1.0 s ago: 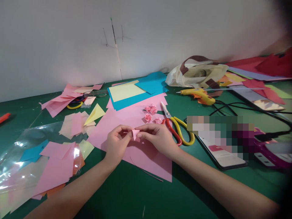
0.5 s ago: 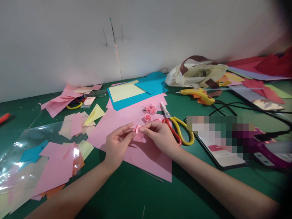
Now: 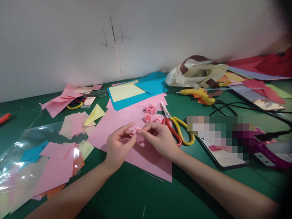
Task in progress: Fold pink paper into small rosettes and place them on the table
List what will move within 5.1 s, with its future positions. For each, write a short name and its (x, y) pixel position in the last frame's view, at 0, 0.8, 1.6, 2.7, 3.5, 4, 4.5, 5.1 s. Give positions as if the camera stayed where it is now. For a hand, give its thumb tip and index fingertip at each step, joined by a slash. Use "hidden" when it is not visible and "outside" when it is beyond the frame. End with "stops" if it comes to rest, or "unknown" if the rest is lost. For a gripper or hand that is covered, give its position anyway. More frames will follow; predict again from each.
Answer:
left hand: (136, 134)/(135, 124) (135, 129)/(137, 128) (139, 130)/(132, 128) (139, 134)/(134, 124) (137, 133)/(131, 121) (139, 135)/(134, 123) (143, 138)/(138, 124) (133, 127)/(134, 132)
right hand: (136, 131)/(140, 137) (141, 129)/(139, 130) (143, 128)/(139, 124) (141, 130)/(135, 129) (136, 133)/(137, 130) (135, 136)/(137, 136) (136, 133)/(139, 130) (137, 130)/(138, 135)

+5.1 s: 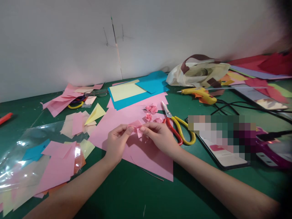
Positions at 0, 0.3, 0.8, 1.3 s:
left hand: (134, 126)/(135, 131) (140, 131)/(138, 136) (139, 130)/(138, 135) (134, 126)/(136, 124)
right hand: (138, 129)/(139, 135) (141, 127)/(141, 133) (141, 129)/(139, 132) (144, 130)/(137, 129)

